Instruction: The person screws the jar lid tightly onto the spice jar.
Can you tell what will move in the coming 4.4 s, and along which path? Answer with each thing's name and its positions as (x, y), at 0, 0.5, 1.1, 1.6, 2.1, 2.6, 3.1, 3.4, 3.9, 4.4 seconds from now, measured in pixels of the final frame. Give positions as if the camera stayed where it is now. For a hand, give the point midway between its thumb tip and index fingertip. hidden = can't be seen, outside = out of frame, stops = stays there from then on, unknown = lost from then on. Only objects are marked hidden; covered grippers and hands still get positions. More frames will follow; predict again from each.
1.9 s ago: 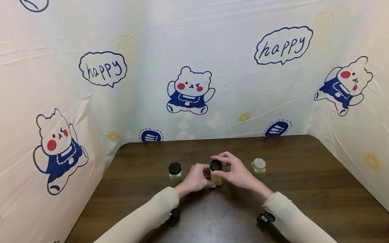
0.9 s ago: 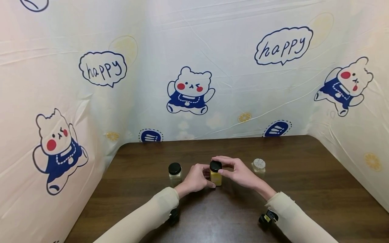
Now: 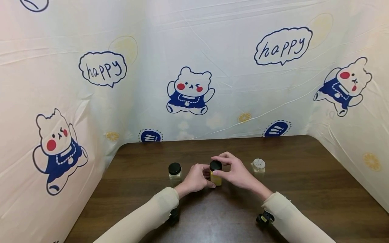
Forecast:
left hand: (212, 179) (212, 179) (211, 179) (211, 179) (212, 179) (212, 179) (212, 179) (212, 179) (211, 169) (211, 163)
right hand: (206, 166) (209, 165) (208, 166) (208, 167) (208, 166) (208, 166) (210, 166) (212, 167) (214, 167) (217, 167)

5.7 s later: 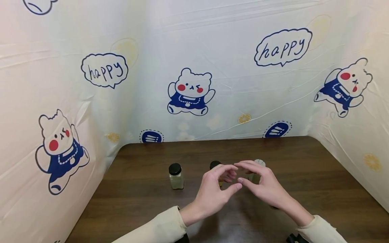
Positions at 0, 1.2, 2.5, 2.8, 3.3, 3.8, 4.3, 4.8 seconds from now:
left hand: (235, 179) (245, 186) (245, 181) (246, 179) (247, 175) stops
right hand: (231, 174) (242, 184) (256, 190) (259, 191) (266, 192) (268, 195) (269, 198) (268, 199)

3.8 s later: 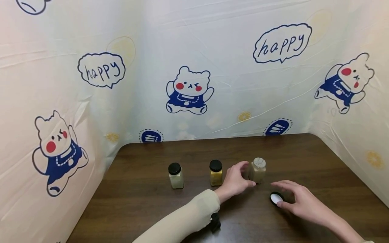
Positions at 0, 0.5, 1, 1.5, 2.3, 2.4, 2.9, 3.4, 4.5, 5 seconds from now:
black jar lid with white liner: (277, 198) (277, 198) (277, 199) (277, 199) (277, 199) (277, 199) (277, 199) (275, 196) (276, 183) (277, 177)
right hand: (268, 194) (269, 197) (268, 198) (269, 198) (268, 201) (268, 201) (268, 200) (267, 197) (268, 184) (268, 178)

